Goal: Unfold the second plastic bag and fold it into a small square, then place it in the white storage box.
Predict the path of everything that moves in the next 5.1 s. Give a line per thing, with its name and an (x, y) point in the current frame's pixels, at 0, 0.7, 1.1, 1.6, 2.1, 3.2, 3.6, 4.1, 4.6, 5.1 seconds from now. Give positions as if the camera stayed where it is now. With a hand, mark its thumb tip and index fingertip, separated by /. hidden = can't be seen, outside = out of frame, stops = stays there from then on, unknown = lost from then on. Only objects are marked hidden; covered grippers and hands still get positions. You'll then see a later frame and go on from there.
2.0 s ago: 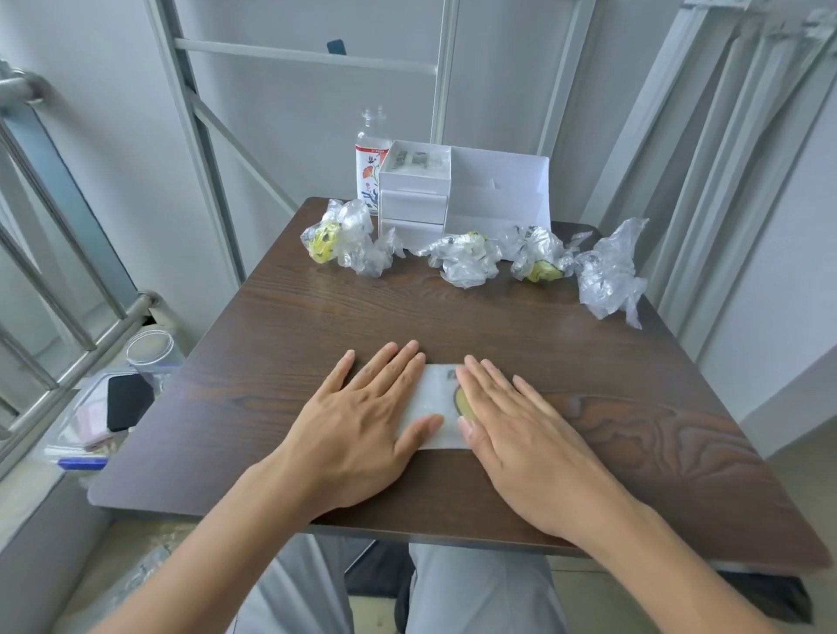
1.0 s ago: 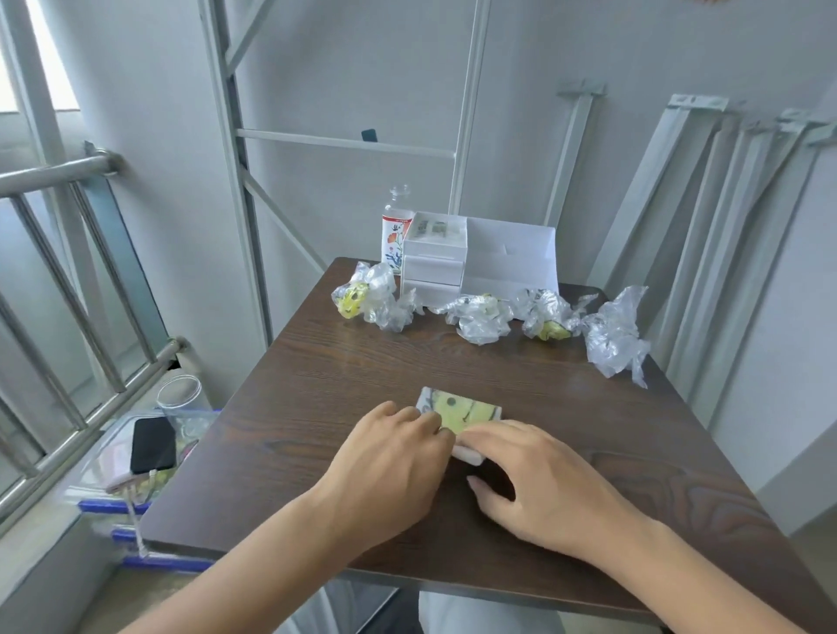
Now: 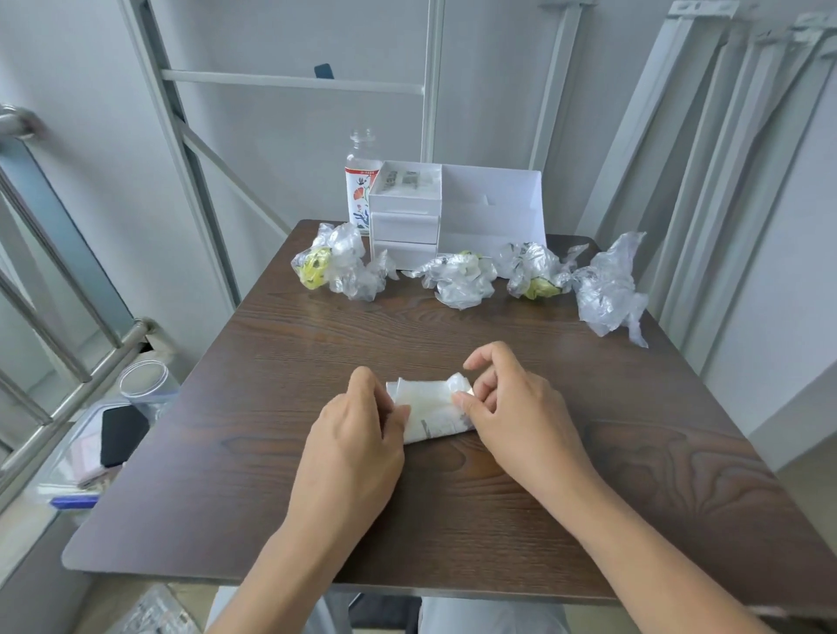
folded smiley plastic bag: (430, 408) (435, 413) (429, 443) (439, 526) (433, 516) (421, 475) (418, 482) (417, 455) (456, 321) (461, 218)
left hand: (402, 404)/(383, 412) (380, 434)/(416, 410) (381, 450)/(399, 435) (419, 604)/(444, 505) (427, 516)/(390, 553) (395, 434)/(377, 450) (388, 477)/(426, 466) (412, 445)/(429, 447) (475, 334)/(474, 344) (389, 264)/(382, 238)
right hand: (457, 391)/(469, 369) (484, 436)/(454, 426) (435, 537)/(428, 431) (474, 592)/(451, 523) (462, 512)/(445, 485) (431, 446)/(442, 449) (433, 449)/(445, 452) (442, 443)/(432, 434) (463, 303)/(468, 301) (471, 208)/(470, 206)

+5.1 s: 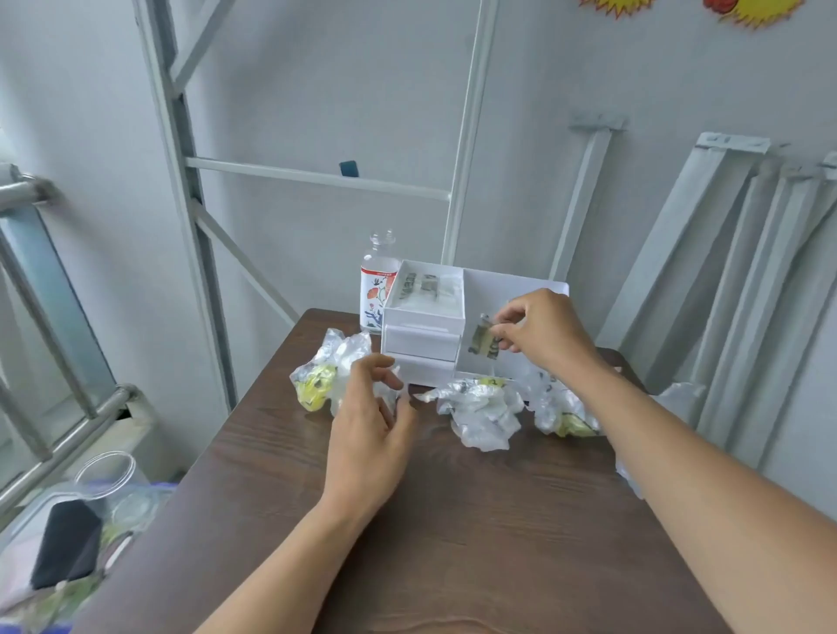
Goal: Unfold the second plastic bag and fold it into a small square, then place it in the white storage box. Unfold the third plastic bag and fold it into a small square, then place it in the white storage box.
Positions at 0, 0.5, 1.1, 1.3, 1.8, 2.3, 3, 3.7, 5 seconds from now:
folded smiley plastic bag: (485, 340) (470, 359) stops
clear smiley plastic bag: (480, 409) (480, 409) (480, 409) (486, 411) (453, 477) (446, 547) (414, 571) (425, 628) (447, 584)
left hand: (403, 398)/(397, 369) (421, 411)/(418, 382) (432, 403)/(435, 384) (476, 421)/(474, 405) (415, 535)/(407, 563) (410, 488)/(401, 559) (328, 479)/(344, 495) (392, 481)/(380, 513) outside
right hand: (496, 328)/(496, 327) (476, 354)/(477, 345) (507, 334)/(500, 340) (509, 368)/(496, 378) (476, 495)/(478, 437) (466, 546)/(485, 516) (507, 531)/(472, 545) (480, 574)/(510, 560) (608, 516)/(571, 490)

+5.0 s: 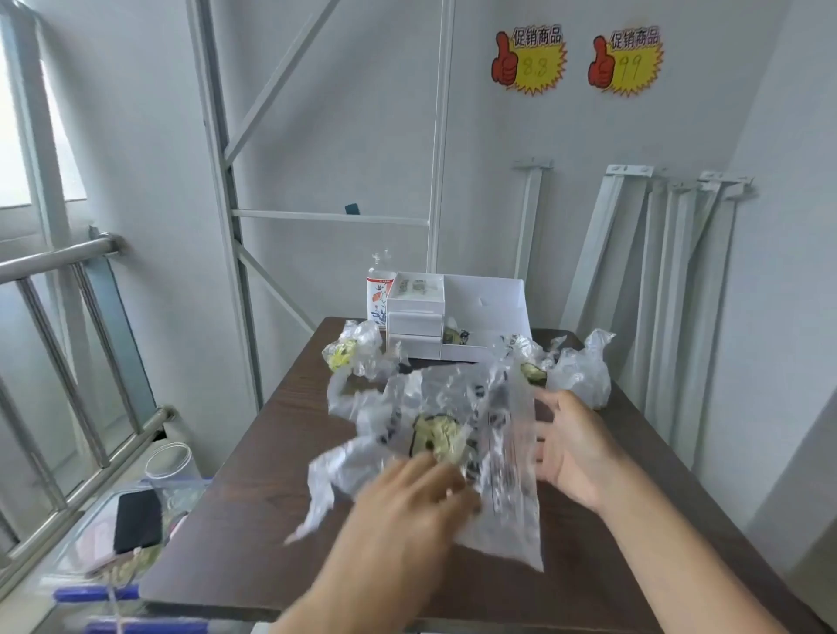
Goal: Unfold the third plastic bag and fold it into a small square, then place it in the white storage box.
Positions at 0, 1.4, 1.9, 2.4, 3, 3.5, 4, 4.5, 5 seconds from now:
clear smiley plastic bag: (442, 451) (453, 499) (441, 505) (439, 500) (436, 505) (436, 495) (440, 491) (440, 490) (413, 487)
left hand: (452, 523)/(474, 520) (156, 552)/(222, 459) (468, 472)/(472, 447) (436, 451)/(403, 407) (333, 423)/(300, 399) (333, 436)/(319, 431) (326, 407)/(309, 412) (312, 404)/(299, 410) (257, 406)/(260, 404)
right hand: (535, 391)/(517, 388) (550, 507)/(544, 484) (503, 442)/(493, 448) (470, 455)/(482, 414) (502, 469)/(527, 428) (469, 456)/(496, 405) (479, 449)/(510, 413) (480, 440)/(502, 401) (490, 434)/(520, 399)

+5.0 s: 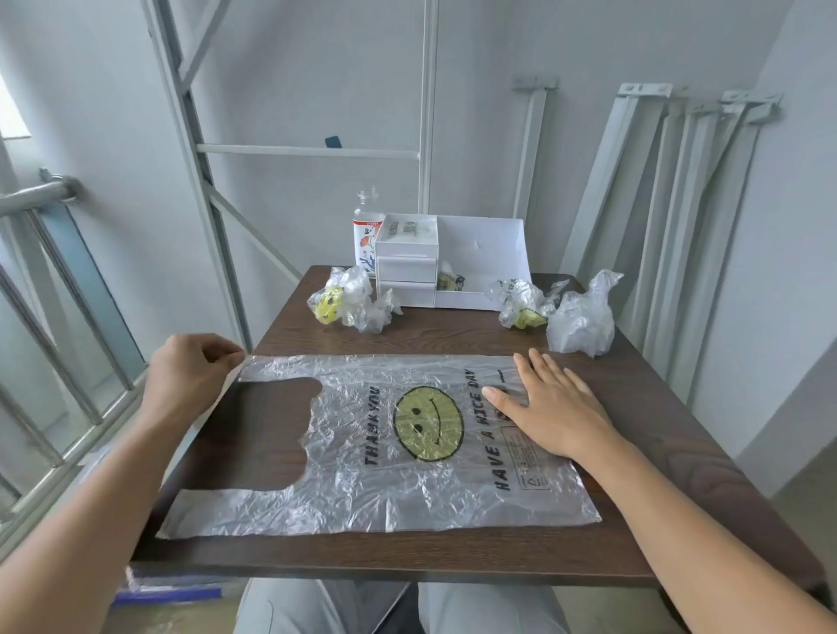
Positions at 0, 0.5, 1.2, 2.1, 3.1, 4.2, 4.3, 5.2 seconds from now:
clear smiley plastic bag: (408, 438) (417, 433) (422, 443) (394, 441) (379, 410) (380, 432) stops
left hand: (239, 360)/(242, 358) (429, 407)/(425, 373) (224, 425)/(223, 383) (302, 436)/(335, 438) (293, 419)/(301, 462) (285, 424)/(269, 414) (286, 419)/(268, 410) (244, 486)/(256, 465)
right hand: (487, 383)/(519, 346) (446, 398)/(464, 357) (472, 412)/(498, 373) (581, 498)/(476, 445) (457, 392)/(506, 423) (471, 394)/(496, 429) (470, 392)/(493, 424) (475, 402)/(485, 401)

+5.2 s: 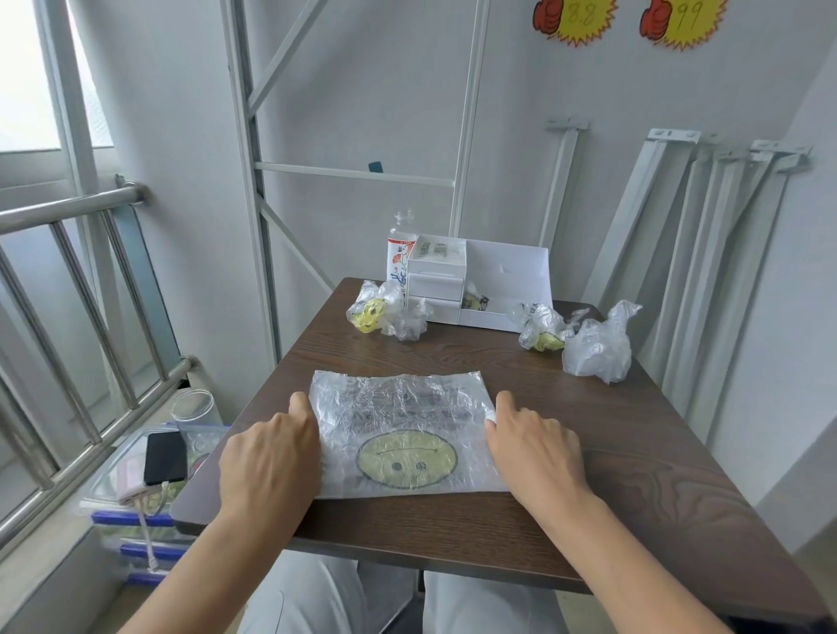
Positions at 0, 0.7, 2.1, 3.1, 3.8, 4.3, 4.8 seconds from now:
clear smiley plastic bag: (403, 434) (401, 435) (440, 507) (447, 451) (444, 454) (436, 423) (427, 429)
left hand: (275, 468)/(290, 448) (386, 406)/(393, 384) (429, 568)/(468, 531) (398, 451)/(407, 398) (391, 465)/(397, 480) (379, 406)/(385, 429) (357, 402)/(343, 385)
right hand: (492, 413)/(501, 413) (422, 400)/(409, 375) (470, 431)/(460, 414) (516, 403)/(532, 349) (509, 532)/(487, 479) (490, 409)/(504, 443) (474, 402)/(505, 427)

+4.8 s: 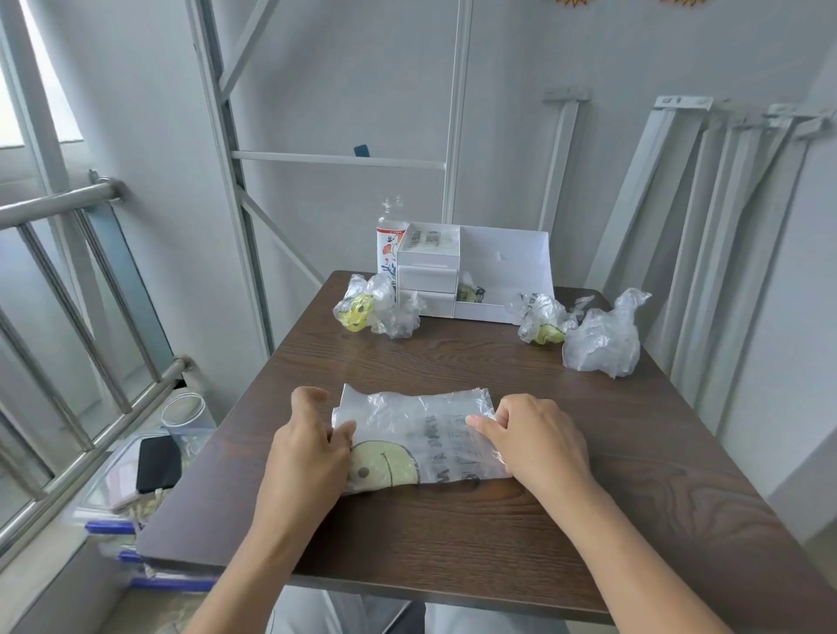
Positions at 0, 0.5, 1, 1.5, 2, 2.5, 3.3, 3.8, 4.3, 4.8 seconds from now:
clear smiley plastic bag: (418, 439) (417, 442) (428, 440) (444, 438) (431, 443) (441, 483) (450, 519) (447, 459) (435, 472) (438, 476)
left hand: (342, 413)/(326, 394) (338, 445)/(325, 430) (380, 436)/(380, 424) (384, 445)/(388, 391) (387, 444)/(377, 387) (369, 506)/(351, 517) (407, 614)/(453, 537) (412, 457)/(393, 495) (404, 458)/(383, 436) (392, 482)/(383, 475)
right hand: (470, 406)/(503, 433) (476, 402)/(506, 437) (495, 396)/(509, 401) (393, 426)/(396, 388) (465, 424)/(474, 379) (441, 598)/(408, 508) (517, 529)/(495, 530) (495, 431)/(512, 469) (480, 450)/(493, 436) (481, 450)/(486, 453)

